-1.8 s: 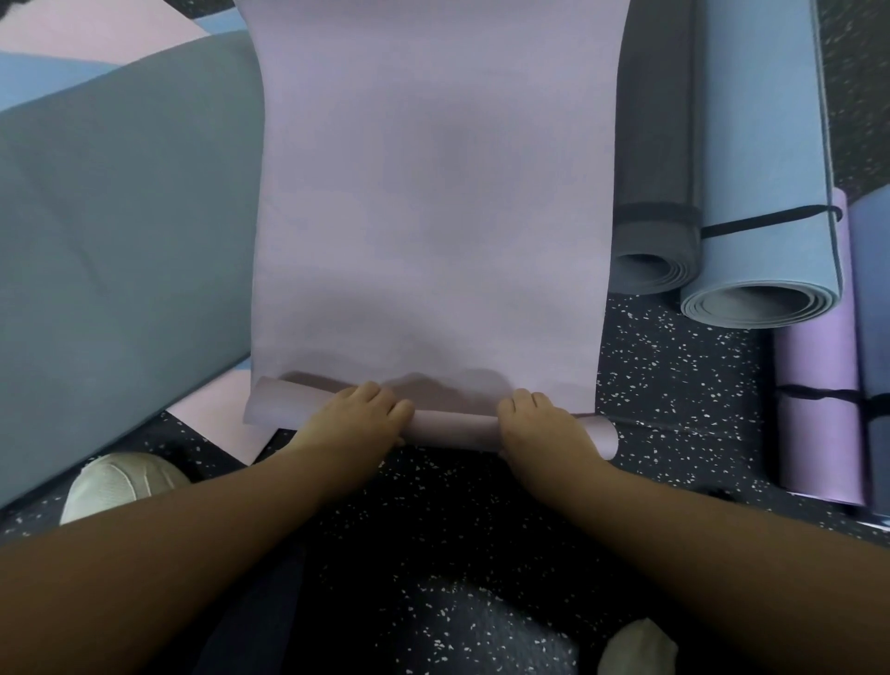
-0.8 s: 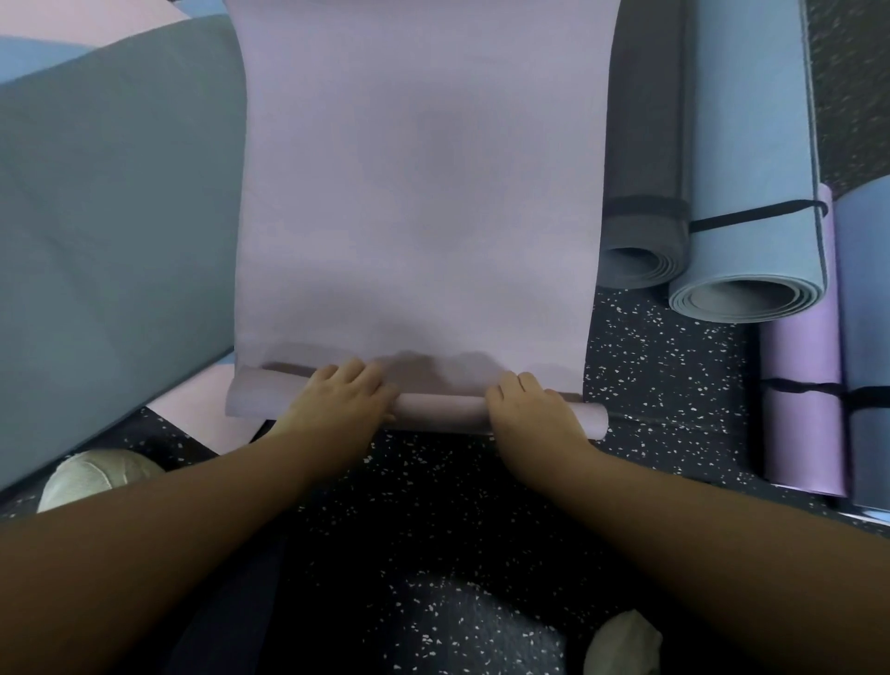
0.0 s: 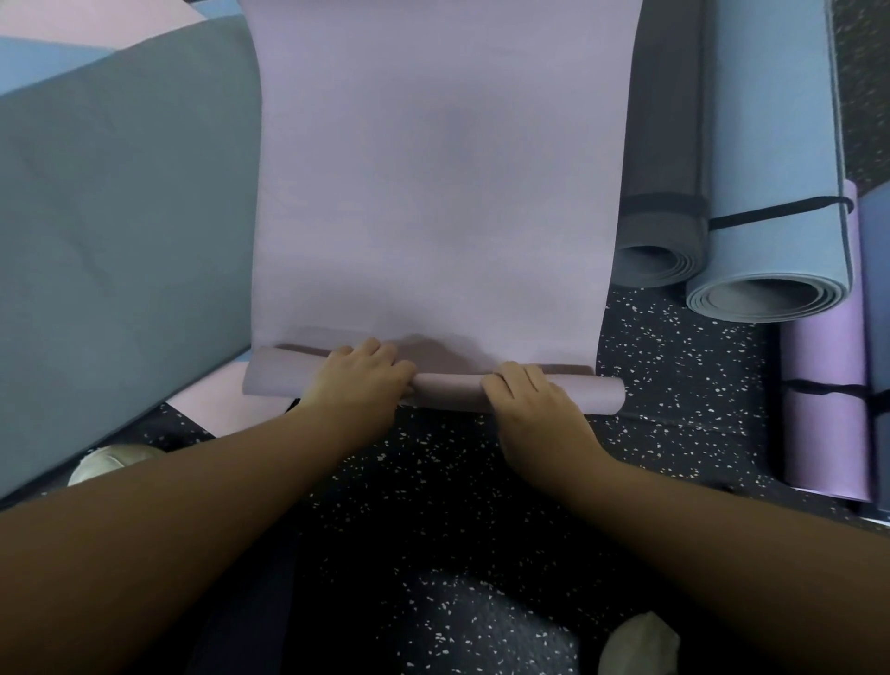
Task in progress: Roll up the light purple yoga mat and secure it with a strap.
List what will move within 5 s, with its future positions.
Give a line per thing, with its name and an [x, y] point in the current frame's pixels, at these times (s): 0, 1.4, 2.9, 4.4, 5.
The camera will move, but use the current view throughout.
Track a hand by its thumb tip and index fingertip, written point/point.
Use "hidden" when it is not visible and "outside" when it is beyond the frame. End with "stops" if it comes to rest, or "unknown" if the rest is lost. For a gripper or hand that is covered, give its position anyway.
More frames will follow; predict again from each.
light purple yoga mat: [437, 212] [438, 206] [438, 187] [424, 268] [422, 252]
left hand: [399, 378]/[408, 364] [398, 386]/[447, 339] [410, 355]/[448, 294] [378, 455]/[426, 365] [404, 389]/[451, 352]
right hand: [520, 425]/[499, 408] [510, 411]/[497, 325] [513, 403]/[498, 319] [542, 426]/[514, 413] [516, 349]/[519, 336]

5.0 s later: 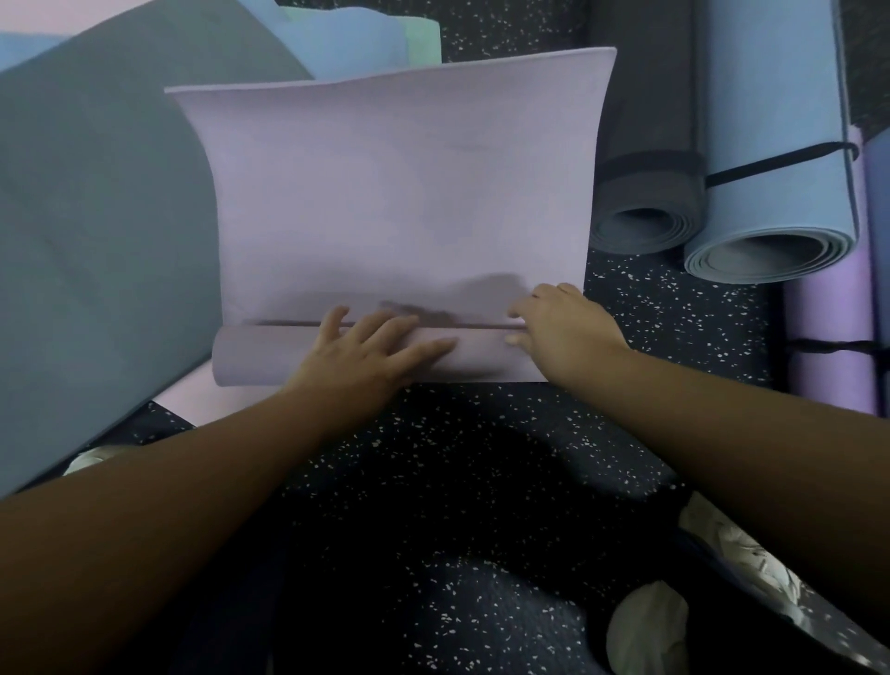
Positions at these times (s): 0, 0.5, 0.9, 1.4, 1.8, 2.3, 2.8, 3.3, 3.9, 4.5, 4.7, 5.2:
light purple yoga mat: [403, 230] [403, 215] [404, 211] [402, 201] [397, 302] [405, 316] [409, 312] [402, 288] [404, 279] [395, 375] [395, 368] [392, 357]
left hand: [395, 373]/[440, 332] [407, 288]/[429, 254] [400, 360]/[422, 286] [386, 296]/[432, 216] [377, 392]/[430, 321] [427, 393]/[431, 270] [430, 347]/[420, 264] [406, 367]/[434, 275] [397, 306]/[441, 242] [397, 420]/[429, 329] [392, 420]/[427, 330] [406, 392]/[433, 333]
right hand: [507, 325]/[511, 311] [476, 395]/[478, 305] [482, 371]/[479, 269] [519, 356]/[495, 273] [511, 420]/[471, 352] [477, 393]/[453, 308] [491, 429]/[485, 324] [518, 379]/[501, 285] [503, 450]/[465, 370] [508, 467]/[468, 385] [511, 467]/[468, 374] [472, 488]/[435, 456]

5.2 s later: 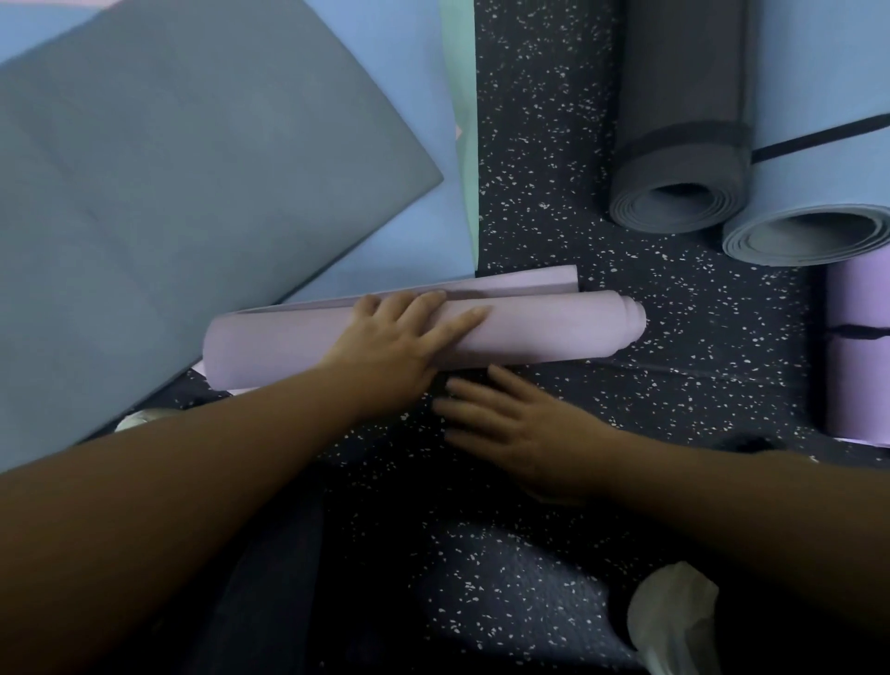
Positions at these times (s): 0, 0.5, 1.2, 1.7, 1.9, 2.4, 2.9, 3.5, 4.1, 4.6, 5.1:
light purple yoga mat: [423, 331] [419, 328] [419, 325] [420, 324] [420, 325] [423, 321] [435, 322] outside hidden hidden hidden
left hand: [437, 366]/[463, 309] [441, 355]/[479, 288] [440, 355]/[476, 281] [446, 356]/[478, 278] [448, 355]/[478, 277] [449, 358]/[478, 258] [445, 361]/[449, 249] [563, 164]/outside unknown
right hand: [500, 462]/[462, 431] [482, 497]/[423, 470] [565, 464]/[568, 436] [540, 422]/[537, 404] [522, 423]/[525, 410] [520, 422]/[523, 411] [581, 427]/[571, 401] unknown

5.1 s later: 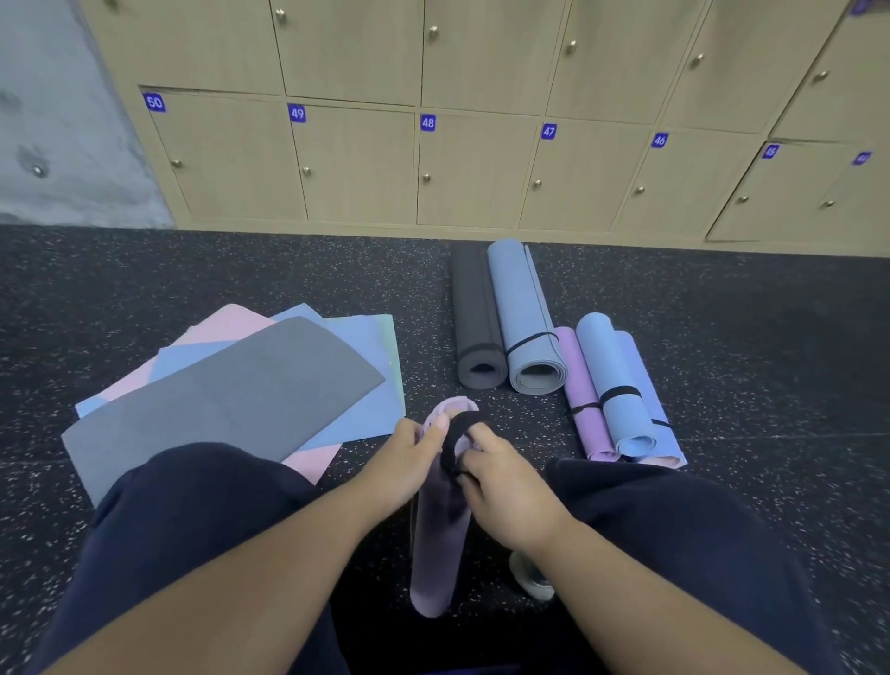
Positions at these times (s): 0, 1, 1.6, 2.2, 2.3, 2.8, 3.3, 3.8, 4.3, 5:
light purple yoga mat: [442, 504] [448, 485] [448, 485] [456, 491] [458, 492] [462, 495] [456, 497] [456, 496] [454, 487] [459, 487]
black elastic strap: [456, 434] [466, 432] [458, 436] [470, 432] [474, 432] [480, 429] [472, 436] [486, 433] [508, 452] [497, 441]
left hand: [448, 412]/[434, 440] [446, 405]/[455, 412] [449, 404]/[449, 389] [455, 410]/[464, 388] [457, 416]/[467, 389] [468, 420]/[482, 400] [455, 444]/[481, 426] [448, 439]/[462, 417] [442, 432]/[452, 409] [441, 432]/[465, 403]
right hand: [463, 468]/[458, 477] [463, 468]/[464, 477] [468, 461]/[457, 450] [469, 460]/[472, 469] [469, 459]/[480, 473] [480, 448]/[475, 423] [476, 453]/[490, 465] [488, 446]/[497, 458] [495, 456]/[489, 468] [503, 451]/[495, 460]

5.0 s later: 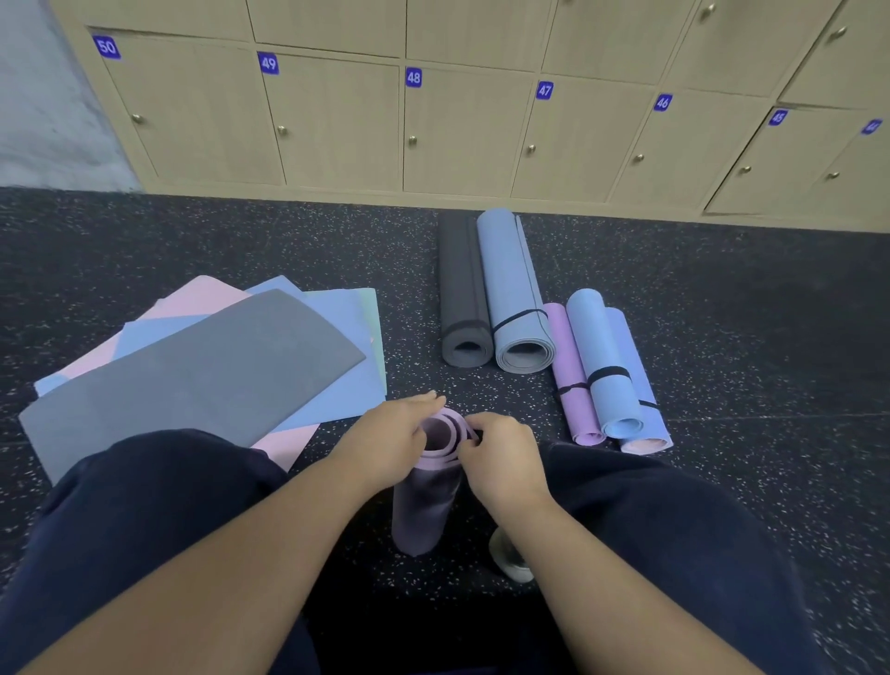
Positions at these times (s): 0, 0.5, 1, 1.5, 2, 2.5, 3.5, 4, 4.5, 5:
light purple yoga mat: [430, 482] [428, 488] [419, 481] [421, 493] [419, 506] [421, 502] [417, 482] [434, 470] [441, 386] [397, 526]
black elastic strap: [471, 433] [462, 441] [451, 451] [443, 456] [438, 441] [442, 445] [395, 460] [437, 478] [436, 426] [414, 354]
left hand: [412, 421]/[441, 389] [408, 447]/[450, 400] [404, 427]/[427, 425] [446, 421]/[461, 427] [460, 461]/[452, 446] [446, 424]/[457, 432] [357, 425]/[367, 415] [406, 471]/[417, 477] [429, 427]/[428, 420] [387, 349]/[369, 367]
right hand: [478, 444]/[469, 454] [460, 444]/[446, 448] [477, 456]/[419, 404] [437, 471]/[433, 391] [425, 478]/[430, 401] [423, 467]/[437, 394] [435, 486]/[435, 428] [450, 438]/[469, 409] [455, 370]/[481, 331] [387, 207]/[458, 181]

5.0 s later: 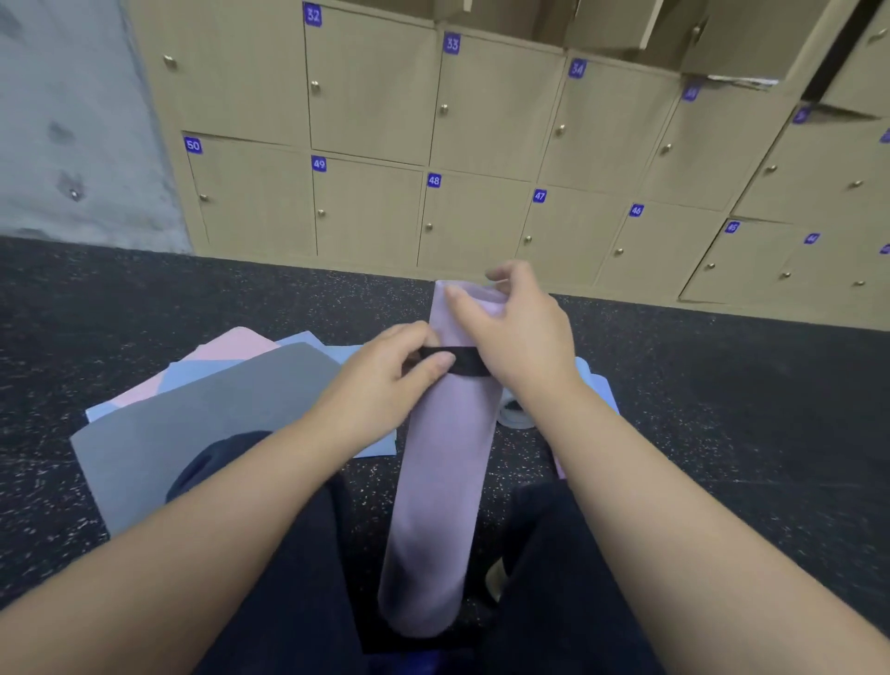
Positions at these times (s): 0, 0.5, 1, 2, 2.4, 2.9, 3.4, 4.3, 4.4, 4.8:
light purple yoga mat: [445, 466] [444, 501] [436, 496] [447, 488] [458, 462] [470, 395] [515, 380] [569, 380] [569, 386] [568, 395]
black elastic strap: [462, 362] [459, 377] [455, 399] [453, 422] [464, 404] [465, 433] [514, 362] [573, 376] [574, 384] [571, 399]
left hand: [449, 357]/[434, 370] [442, 356]/[421, 382] [445, 384]/[430, 405] [430, 426]/[400, 441] [451, 407]/[463, 381] [464, 428]/[455, 364] [510, 435]/[528, 385] [546, 428]/[546, 413] [547, 430]/[547, 415] [517, 433]/[517, 420]
right hand: [452, 284]/[487, 272] [442, 298]/[482, 298] [448, 363]/[469, 338] [479, 412]/[513, 443] [474, 392]/[523, 329] [473, 410]/[488, 378] [557, 408]/[547, 384] [603, 412]/[592, 388] [602, 421]/[594, 398] [590, 436]/[598, 435]

